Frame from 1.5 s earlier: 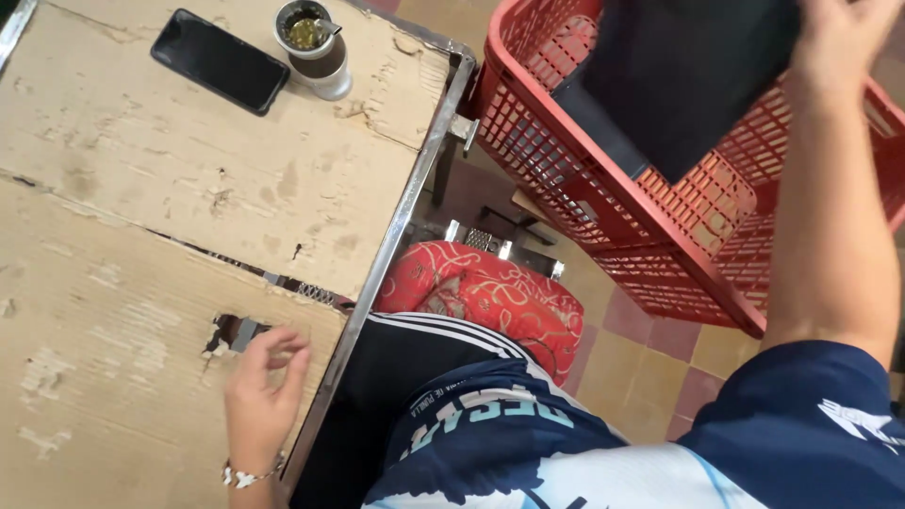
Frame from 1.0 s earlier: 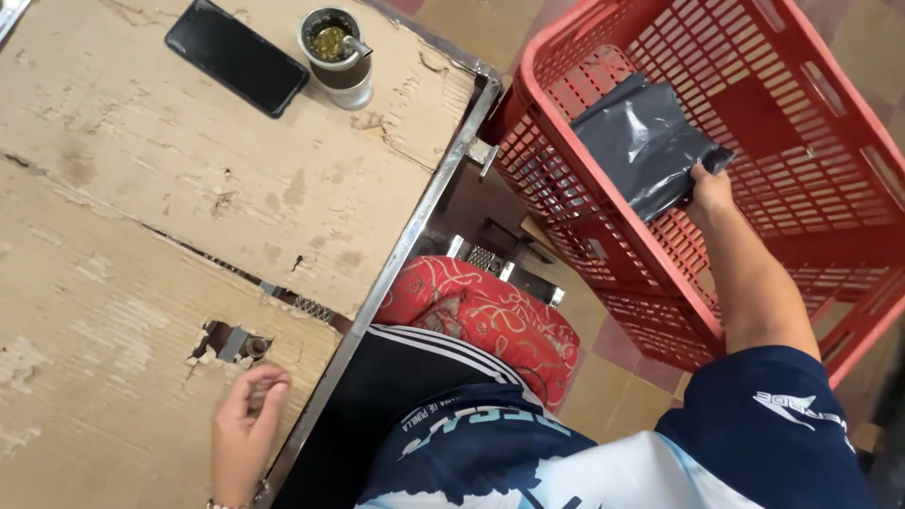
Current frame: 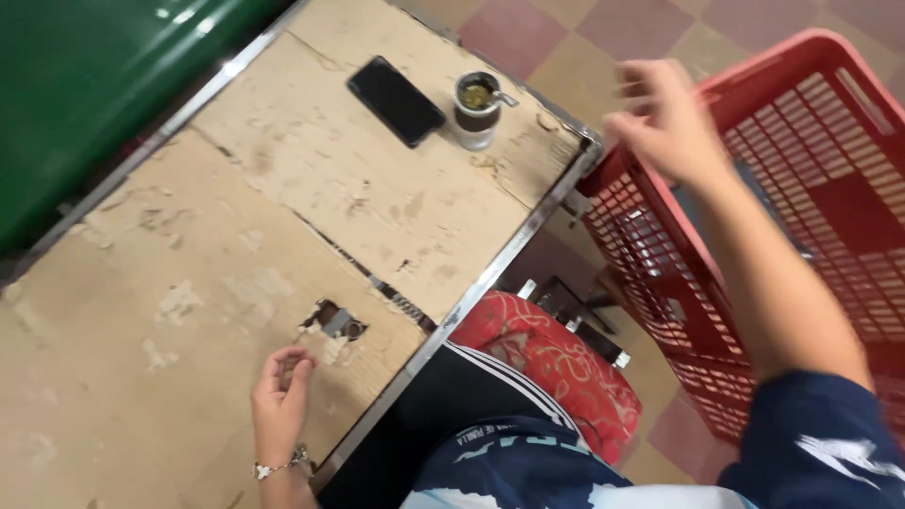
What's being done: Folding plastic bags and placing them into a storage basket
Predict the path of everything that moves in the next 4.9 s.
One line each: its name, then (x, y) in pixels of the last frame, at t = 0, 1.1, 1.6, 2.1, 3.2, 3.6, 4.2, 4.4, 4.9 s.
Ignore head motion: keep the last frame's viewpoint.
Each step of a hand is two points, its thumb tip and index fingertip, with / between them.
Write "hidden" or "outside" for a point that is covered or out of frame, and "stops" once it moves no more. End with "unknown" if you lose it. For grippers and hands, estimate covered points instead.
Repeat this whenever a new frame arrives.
mate cup with metal straw: (477, 109) (394, 308) (357, 435) (362, 428) (484, 96) stops
left hand: (305, 361)/(304, 354) (241, 397)/(243, 395) (250, 396)/(249, 393) (251, 394)/(251, 392) (257, 394)/(256, 393) (255, 395)/(257, 392) (267, 379)/(263, 382) (218, 361)/(220, 365) (214, 364)/(214, 366)
right hand: (615, 117)/(625, 73) (387, 369)/(394, 270) outside/(350, 381) (358, 504)/(354, 377) (480, 108)/(496, 64) (493, 148)/(515, 122) (299, 279)/(289, 249) stops

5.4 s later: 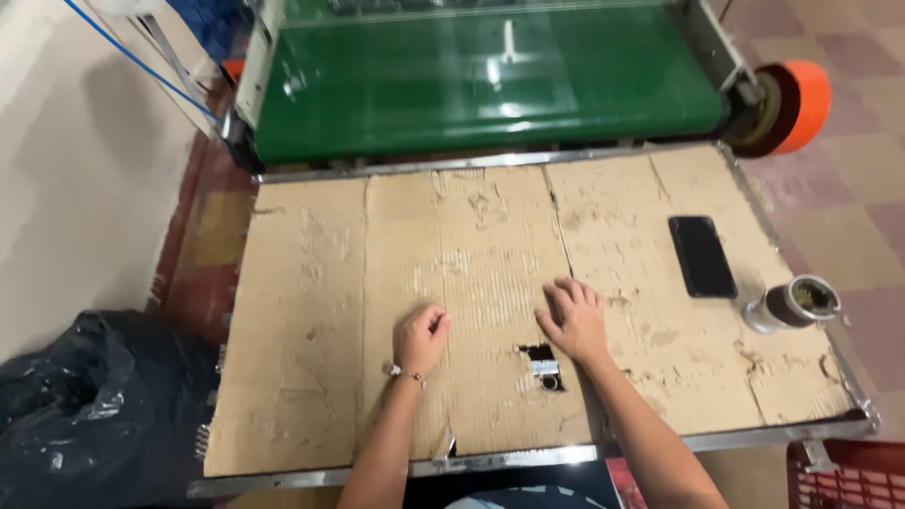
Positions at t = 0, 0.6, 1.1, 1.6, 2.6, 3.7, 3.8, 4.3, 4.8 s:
black plastic bag: (429, 3) (429, 3) (429, 3) (429, 3) (447, 333) (466, 274) (469, 278) (475, 262) (462, 262)
left hand: (448, 317)/(444, 318) (452, 287)/(446, 283) (440, 206)/(434, 208) (407, 154)/(423, 163) unknown
right hand: (537, 313)/(545, 289) (519, 309)/(528, 285) (480, 308)/(484, 285) (479, 304)/(482, 284) (636, 402)/(617, 406) (638, 387)/(653, 356) (619, 397)/(633, 362) (487, 343)/(496, 300) (521, 210)/(536, 186)

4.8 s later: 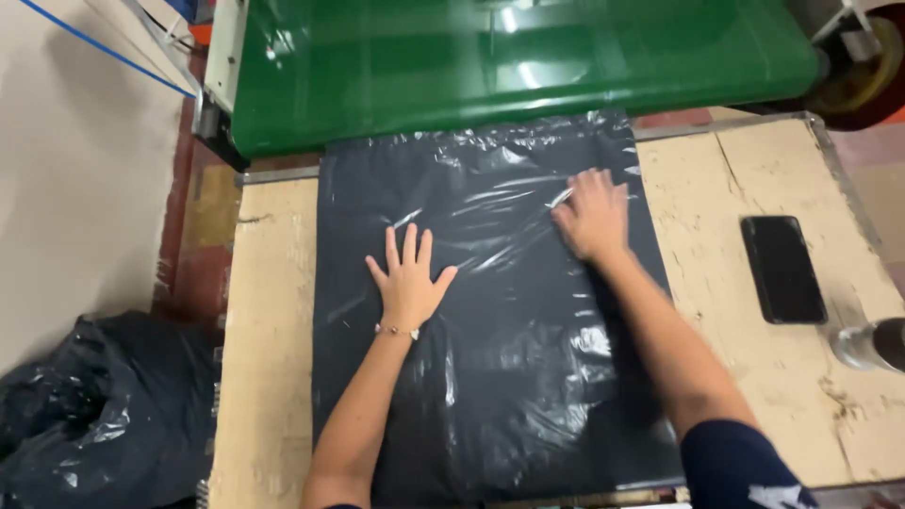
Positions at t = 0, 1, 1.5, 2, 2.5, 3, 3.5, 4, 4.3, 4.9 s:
black plastic bag: (488, 304) (496, 342) (493, 351) (491, 319) (503, 397) (509, 383) (508, 389) (540, 460) (588, 397) (665, 462)
left hand: (457, 269)/(431, 230) (334, 273)/(332, 243) (461, 254)/(448, 216) (322, 225)/(316, 218) (338, 442)/(344, 441) (506, 345)/(491, 307) (389, 444)/(375, 406) (469, 381)/(479, 404) (466, 360)/(451, 373) (616, 393)/(610, 375)
right hand: (553, 205)/(571, 174) (636, 261)/(633, 256) (499, 254)/(493, 218) (643, 195)/(643, 189) (662, 411)/(660, 401) (503, 333)/(519, 294) (550, 386)/(566, 338) (529, 472)/(523, 479) (568, 442)/(574, 443) (648, 449)/(689, 409)

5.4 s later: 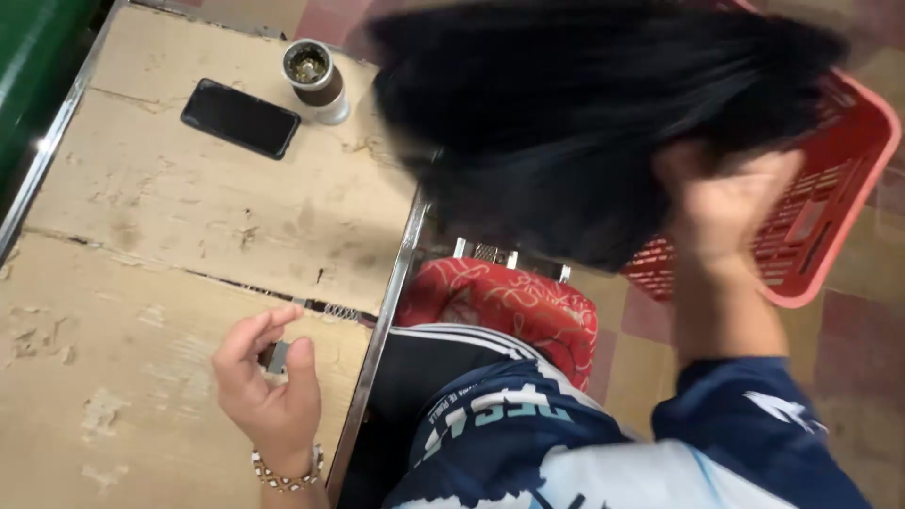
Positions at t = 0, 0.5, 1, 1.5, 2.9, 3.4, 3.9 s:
black plastic bag: (587, 120) (633, 53) (619, 105) (614, 99) hidden hidden hidden
left hand: (292, 337)/(261, 321) (232, 369)/(225, 368) (224, 390)/(216, 388) (228, 385)/(222, 384) (224, 389)/(225, 392) stops
right hand: (662, 146)/(686, 102) (683, 46)/(693, 26) (660, 135)/(660, 130) (658, 119)/(668, 122) (212, 325)/(188, 305) stops

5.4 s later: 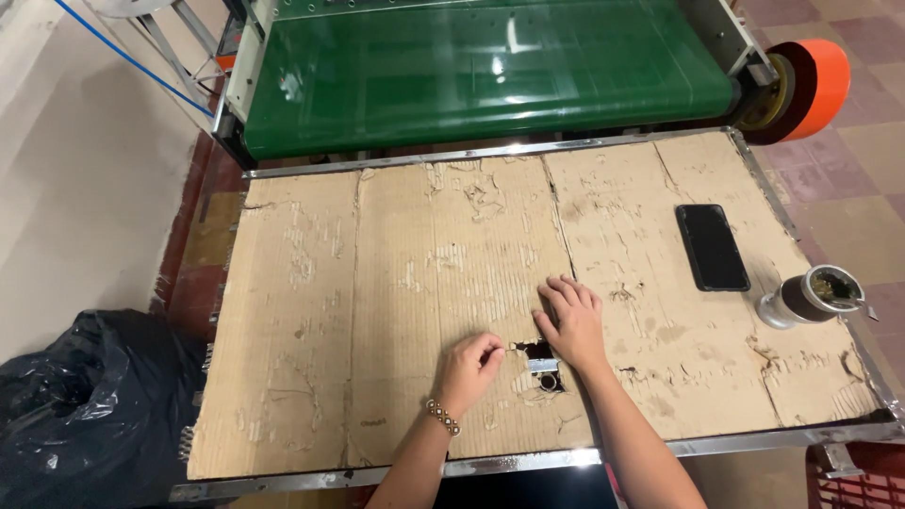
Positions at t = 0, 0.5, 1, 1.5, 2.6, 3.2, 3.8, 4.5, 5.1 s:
black plastic bag: outside outside outside outside outside outside outside outside (431, 168)
left hand: (501, 349)/(502, 348) (502, 349)/(501, 348) (501, 349)/(502, 348) (501, 348)/(502, 348) (501, 349)/(502, 349) (485, 325)/(486, 319) (418, 183)/(428, 196) (390, 146)/(410, 153) (372, 229)/(382, 232)
right hand: (535, 314)/(539, 292) (535, 314)/(539, 291) (535, 314)/(539, 291) (535, 314)/(540, 291) (535, 314)/(540, 291) (534, 314)/(538, 291) (534, 313)/(538, 290) (534, 313)/(536, 288) (562, 298)/(591, 260)

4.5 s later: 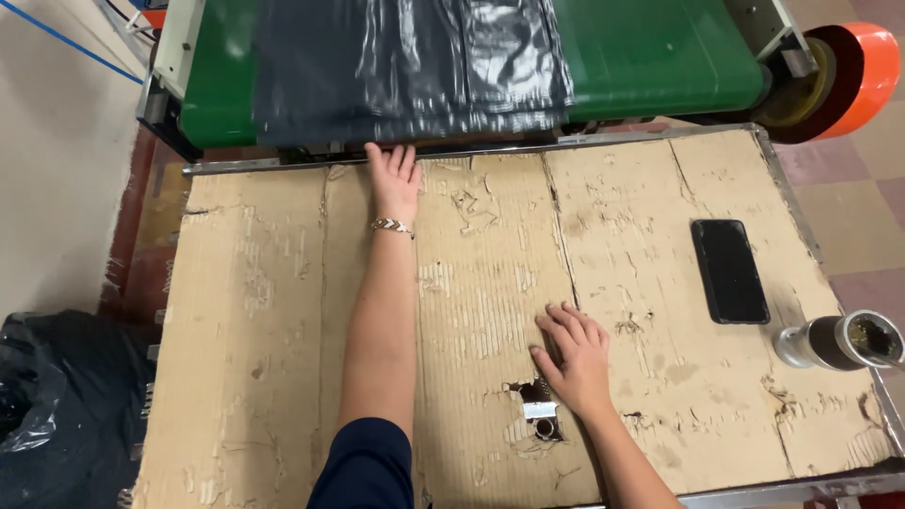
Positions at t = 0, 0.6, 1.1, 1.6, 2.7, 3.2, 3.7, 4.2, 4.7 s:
black plastic bag: (410, 68) (414, 203) (398, 486) (440, 316) (452, 303) (452, 306) (453, 329) stops
left hand: (364, 142)/(388, 146) (338, 282)/(353, 276) outside (315, 256)/(272, 208) (274, 477)/(253, 492) (266, 473)/(258, 484) (260, 496)/(256, 503) outside/(429, 475) (380, 393)/(342, 350)
right hand: (533, 350)/(535, 321) (565, 335)/(601, 296) outside (672, 262)/(655, 262) (672, 405)/(668, 404) (665, 403)/(676, 403) (662, 450)/(682, 411) outside/(485, 471) (527, 397)/(550, 343)

